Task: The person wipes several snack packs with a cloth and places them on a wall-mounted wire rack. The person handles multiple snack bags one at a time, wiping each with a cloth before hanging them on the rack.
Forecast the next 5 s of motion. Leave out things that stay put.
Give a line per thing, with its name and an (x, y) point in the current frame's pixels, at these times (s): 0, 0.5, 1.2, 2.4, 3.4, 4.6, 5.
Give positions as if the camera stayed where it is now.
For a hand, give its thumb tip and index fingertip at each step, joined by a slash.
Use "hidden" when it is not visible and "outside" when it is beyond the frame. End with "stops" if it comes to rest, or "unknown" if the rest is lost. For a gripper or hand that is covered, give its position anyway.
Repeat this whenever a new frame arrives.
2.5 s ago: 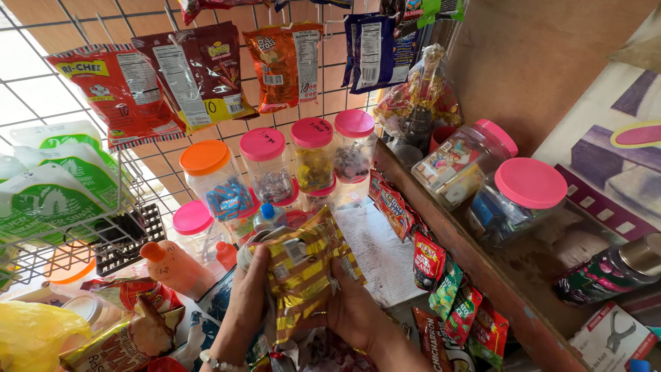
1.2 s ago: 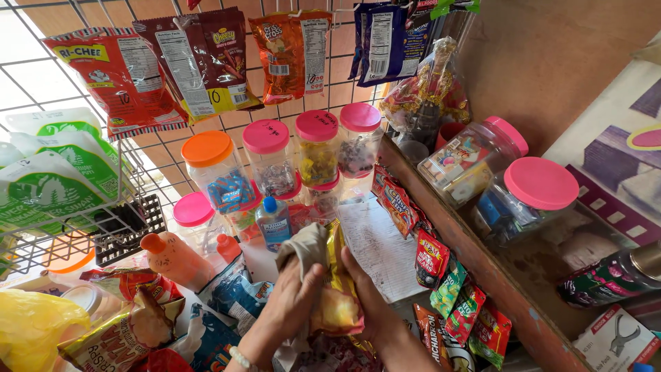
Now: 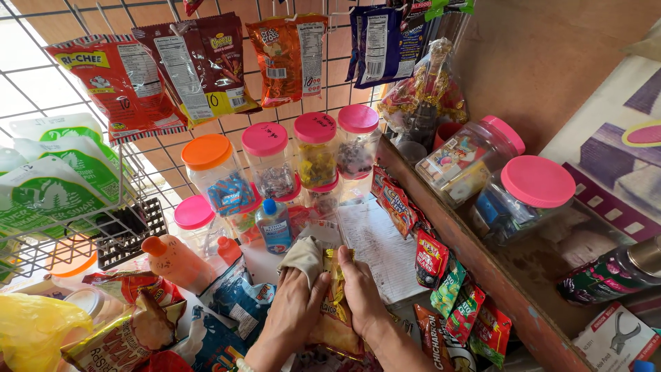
grey and black-and-white checked cloth: (303, 260) (304, 264) (308, 265) (316, 265) (314, 265) (310, 266) (305, 268)
left hand: (327, 276)/(320, 264) (324, 277)/(319, 272) (329, 281)/(323, 280) (340, 284)/(335, 278) (340, 284)/(336, 277) (332, 279)/(330, 262) (324, 281)/(323, 273)

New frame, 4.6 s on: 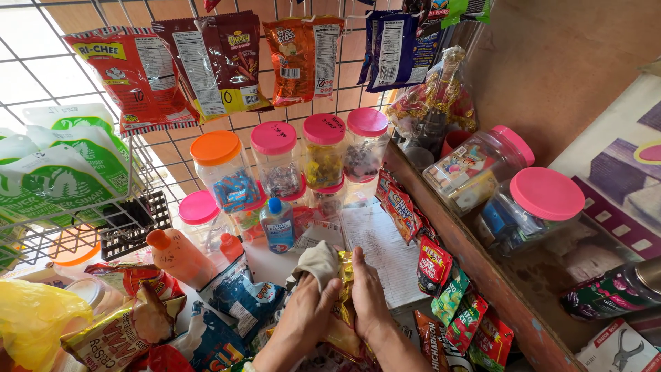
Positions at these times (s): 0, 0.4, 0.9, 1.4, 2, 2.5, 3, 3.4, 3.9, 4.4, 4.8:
gold Crispy Patata snack pack: (343, 305) (337, 304) (338, 282) (335, 281) (354, 255) (336, 264) (330, 260) (315, 229) (331, 247) (320, 242) (340, 254)
grey and black-and-white checked cloth: (315, 266) (309, 268) (308, 281) (321, 276) (321, 282) (290, 324) (285, 304) (286, 265) (304, 257) (310, 249) (297, 299)
left hand: (337, 280)/(334, 263) (328, 282)/(326, 273) (336, 295)/(325, 265) (352, 315)/(350, 292) (353, 324)/(345, 294) (281, 256)/(287, 292) (261, 240)/(286, 244) (314, 259)/(302, 240) (328, 260)/(320, 260) (340, 270)/(335, 260) (304, 262)/(306, 250)
right hand: (363, 249)/(326, 257) (355, 250)/(325, 250) (367, 240)/(336, 237) (365, 244)/(334, 241) (402, 229)/(370, 219) (388, 225)/(354, 213) (387, 213)/(346, 206) (334, 237)/(335, 213) (350, 230)/(323, 230) (347, 240)/(318, 236) (375, 232)/(348, 226)

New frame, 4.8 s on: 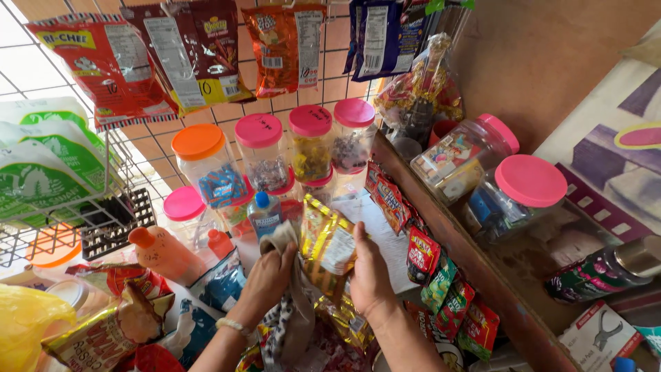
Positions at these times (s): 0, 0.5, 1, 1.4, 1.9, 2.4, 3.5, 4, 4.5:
gold Crispy Patata snack pack: (328, 248) (302, 139) outside hidden hidden hidden outside hidden hidden
grey and black-and-white checked cloth: (287, 295) hidden hidden hidden hidden hidden hidden hidden (262, 363)
left hand: (293, 257)/(295, 246) (289, 153)/(239, 85) outside unknown
right hand: (362, 225)/(336, 220) (361, 118)/(330, 114) outside unknown

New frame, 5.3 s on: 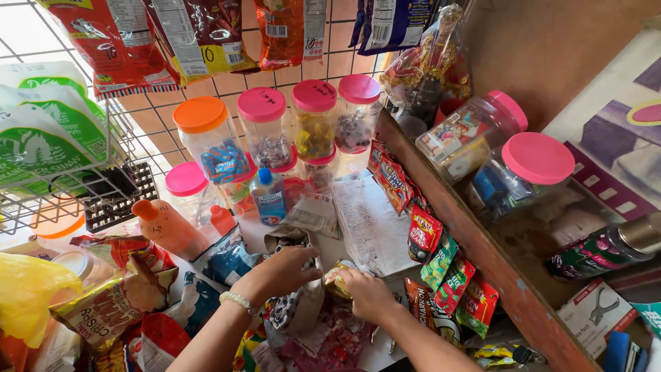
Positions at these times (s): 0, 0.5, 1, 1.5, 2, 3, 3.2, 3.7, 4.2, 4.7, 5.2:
gold Crispy Patata snack pack: (342, 281) (340, 261) (308, 180) hidden hidden hidden hidden hidden hidden hidden hidden
left hand: (318, 276)/(316, 256) (329, 230)/(320, 239) (306, 172)/(309, 151) outside unknown
right hand: (355, 296)/(341, 270) (359, 234)/(348, 221) (342, 171)/(350, 134) outside unknown

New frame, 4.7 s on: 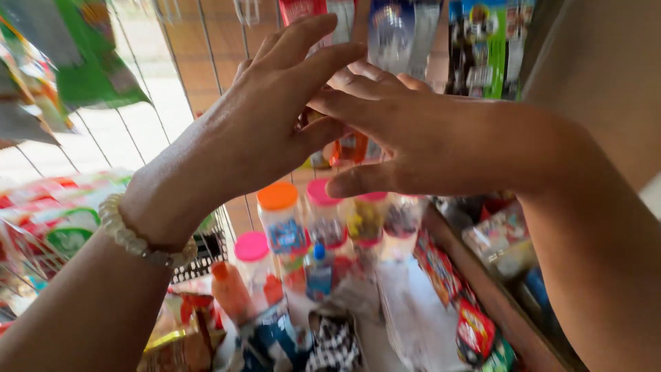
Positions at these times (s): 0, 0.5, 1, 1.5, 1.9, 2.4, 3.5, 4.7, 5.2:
grey and black-and-white checked cloth: (333, 341) (333, 341) (333, 341) (333, 341) (333, 341) (333, 341) (333, 341) outside (355, 338)
white and green Clover Chips pack: (356, 289) (356, 289) (356, 289) (365, 298) (348, 307) (345, 300) (378, 308) (377, 343) (405, 332)
left hand: (339, 129)/(355, 48) (354, 294)/(354, 261) (349, 318)/(345, 303) (353, 317)/(348, 305) (316, 321)/(319, 318) (334, 314)/(327, 308) (352, 308)/(347, 307) (347, 332)/(343, 324) (349, 345)/(345, 327)
right hand: (334, 198)/(303, 91) (366, 322)/(360, 270) (362, 363)/(368, 333) (382, 336)/(388, 328) (378, 315)/(365, 318) (369, 326)/(373, 304) (399, 311)/(393, 303) (409, 330)/(392, 328) (438, 326)/(421, 317)

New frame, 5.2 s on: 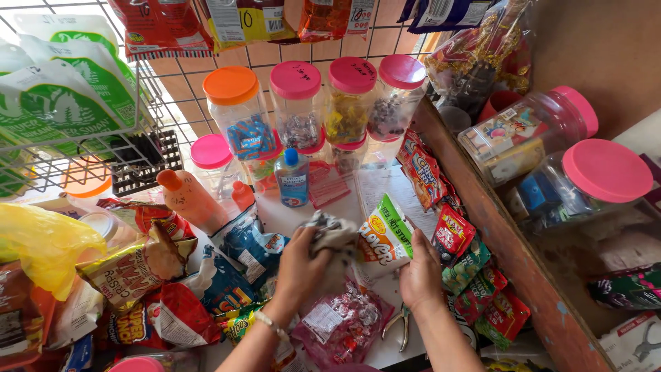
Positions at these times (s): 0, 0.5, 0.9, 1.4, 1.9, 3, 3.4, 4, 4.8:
grey and black-and-white checked cloth: (330, 246) (338, 214) (332, 221) (327, 220) (342, 214) (320, 216) (324, 224) (329, 221) (315, 247)
white and green Clover Chips pack: (384, 240) (362, 240) (347, 258) (360, 245) (394, 205) (354, 247) (361, 247) (357, 253) (352, 262)
left hand: (324, 253)/(321, 236) (352, 217)/(338, 194) (338, 201)/(329, 185) (340, 207)/(336, 196) (389, 254)/(379, 213) (339, 217)/(324, 188) (365, 254)/(351, 219) (373, 255)/(359, 216) (327, 213)/(333, 213)
right hand: (419, 233)/(402, 223) (379, 229)/(358, 221) (376, 229)/(348, 227) (381, 235)/(367, 225) (389, 209)/(381, 198) (377, 221)/(350, 217) (378, 216)/(356, 202) (348, 244)/(350, 222) (386, 222)/(351, 220)

